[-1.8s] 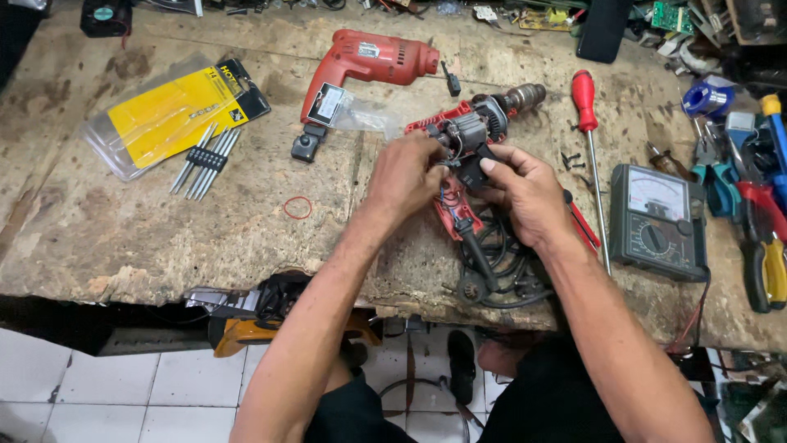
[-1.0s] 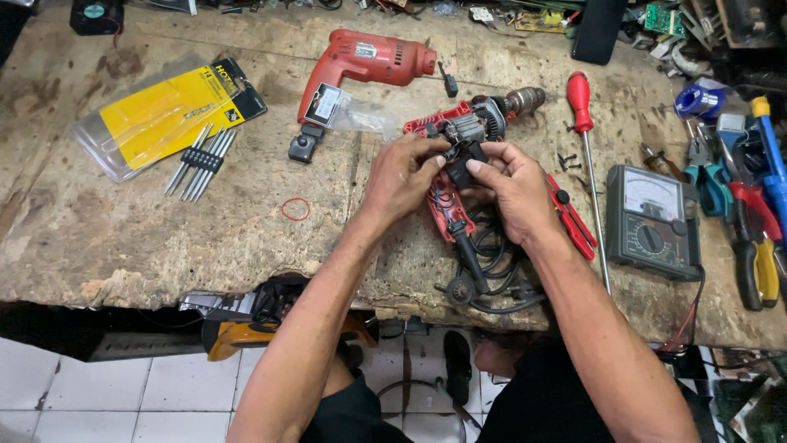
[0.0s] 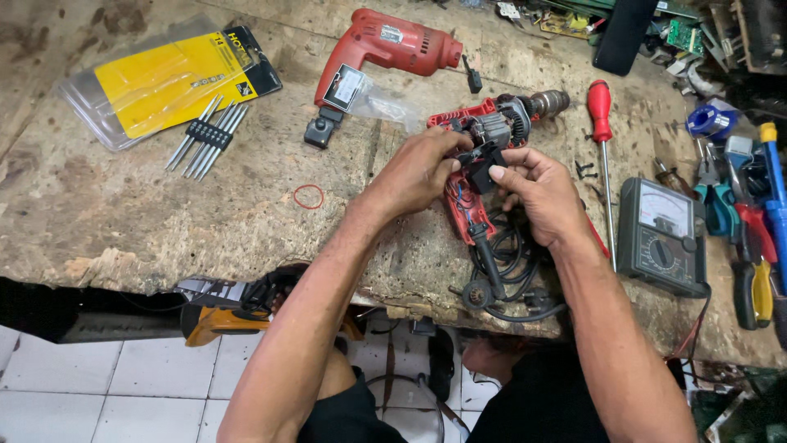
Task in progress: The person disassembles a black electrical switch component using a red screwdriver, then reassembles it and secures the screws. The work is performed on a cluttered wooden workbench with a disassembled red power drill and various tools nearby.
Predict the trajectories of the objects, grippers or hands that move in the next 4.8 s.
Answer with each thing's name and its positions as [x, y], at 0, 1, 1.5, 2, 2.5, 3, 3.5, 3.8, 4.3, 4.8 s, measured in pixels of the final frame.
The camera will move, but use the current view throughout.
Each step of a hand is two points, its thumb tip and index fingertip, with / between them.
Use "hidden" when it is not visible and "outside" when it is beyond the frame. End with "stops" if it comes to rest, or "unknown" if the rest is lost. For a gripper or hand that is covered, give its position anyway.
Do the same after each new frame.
left hand: [458, 163]/[476, 142] [459, 161]/[476, 141] [456, 165]/[476, 145] [453, 166]/[476, 147] [452, 167]/[474, 152] stops

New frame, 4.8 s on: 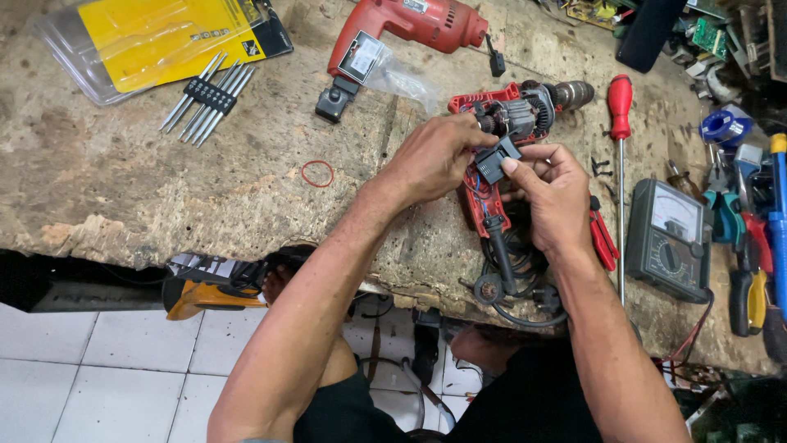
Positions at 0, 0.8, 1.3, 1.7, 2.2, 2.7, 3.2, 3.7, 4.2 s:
left hand: [466, 153]/[497, 143] [494, 188]/[497, 143] [490, 186]/[496, 141] [491, 187]/[494, 141] [490, 189]/[495, 140] [492, 186]/[493, 139] [493, 184]/[494, 141] [493, 191]/[496, 143] [482, 170]/[494, 142]

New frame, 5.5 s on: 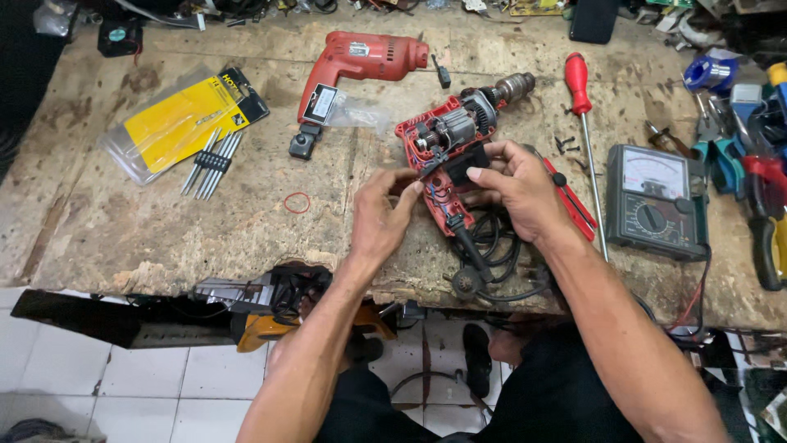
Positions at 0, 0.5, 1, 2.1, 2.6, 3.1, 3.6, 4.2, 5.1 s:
black trigger switch: [466, 165] [455, 163] [456, 164] [452, 168] [449, 175] [460, 180] [469, 176] [465, 170] [456, 163]
left hand: [417, 189]/[418, 176] [400, 174]/[410, 164] [413, 182]/[415, 172] [426, 182]/[427, 172] [443, 200]/[435, 166] [439, 185]/[443, 175] [411, 181]/[426, 170] [421, 188]/[427, 184] [420, 197]/[423, 193]
right hand: [467, 173]/[469, 155] [453, 172]/[462, 157] [460, 175]/[462, 141] [465, 171]/[455, 145] [465, 171]/[450, 149] [465, 184]/[456, 157] [490, 183]/[482, 168] [478, 177]/[472, 161] [465, 174]/[465, 157]

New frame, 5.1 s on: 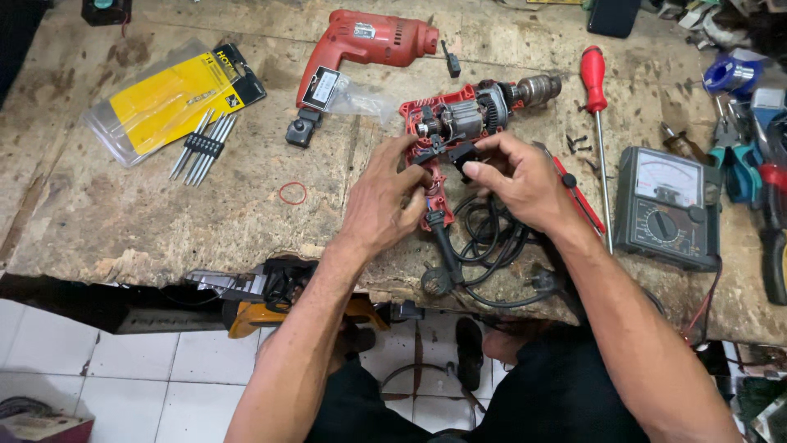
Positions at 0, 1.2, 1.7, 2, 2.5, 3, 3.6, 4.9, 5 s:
black trigger switch: [462, 156] [451, 159] [447, 150] [446, 149] [450, 153] [455, 143] [446, 160] [438, 160] [439, 161]
left hand: [423, 191]/[427, 187] [425, 182]/[415, 169] [413, 177]/[409, 154] [420, 175]/[419, 158] [418, 173]/[417, 153] [408, 166]/[411, 154] [442, 177]/[430, 143] [439, 182]/[426, 137] [439, 180]/[426, 135]
right hand: [471, 169]/[472, 150] [455, 162]/[443, 147] [460, 160]/[447, 133] [462, 159]/[451, 131] [458, 169]/[453, 134] [468, 156]/[464, 123] [447, 178]/[452, 132] [454, 181]/[447, 146] [455, 178]/[447, 145]

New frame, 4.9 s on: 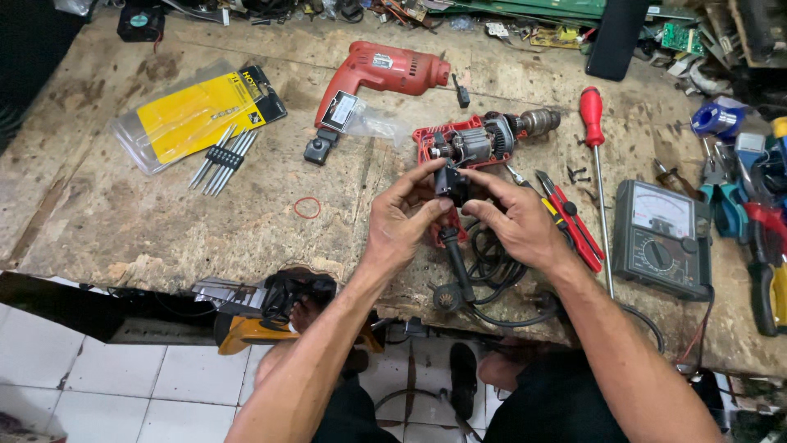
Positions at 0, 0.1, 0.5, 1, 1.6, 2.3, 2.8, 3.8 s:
black trigger switch: [450, 183] [451, 184] [446, 181] [449, 181] [448, 181] [451, 193] [471, 209] [454, 186]
left hand: [451, 204]/[440, 162] [451, 202]/[440, 160] [446, 194]/[434, 157] [436, 194]/[432, 161] [437, 195]/[432, 164] [434, 185]/[434, 185] [467, 216]/[452, 189] [436, 188]/[438, 167]
right hand: [464, 204]/[458, 171] [464, 201]/[458, 170] [463, 201]/[460, 167] [462, 200]/[464, 164] [467, 197]/[466, 164] [475, 185]/[471, 171] [486, 171]/[477, 165] [468, 191]/[461, 173]

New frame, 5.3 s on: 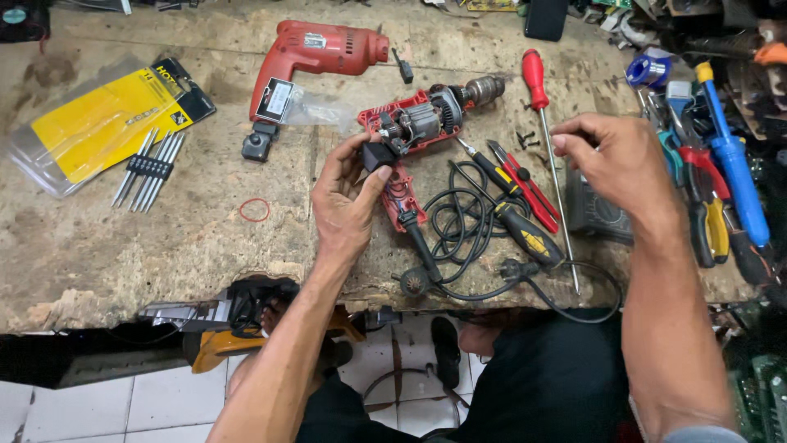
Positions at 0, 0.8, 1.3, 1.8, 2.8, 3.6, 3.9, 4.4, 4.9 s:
black trigger switch: [376, 155] [399, 168] [402, 169] [404, 171] [405, 174] [404, 174] [405, 173] [399, 171] [403, 166]
small black and yellow screwdriver: [497, 174] [552, 104] [394, 178] [353, 171] [330, 174] [338, 171] [337, 165] [456, 159] [430, 173]
left hand: [387, 170]/[366, 137] [415, 183]/[400, 147] [419, 179]/[407, 145] [423, 181]/[409, 146] [423, 183]/[411, 150] [421, 185]/[408, 159] [422, 186]/[409, 154] [411, 193]/[402, 146] [411, 187]/[396, 136]
right hand: [555, 139]/[550, 134] [568, 88]/[587, 62] [447, 177]/[453, 122] [402, 170]/[390, 118] [382, 159]/[320, 139] [383, 169]/[334, 141] [384, 157]/[340, 119] [433, 169]/[428, 144] [407, 183]/[403, 142]

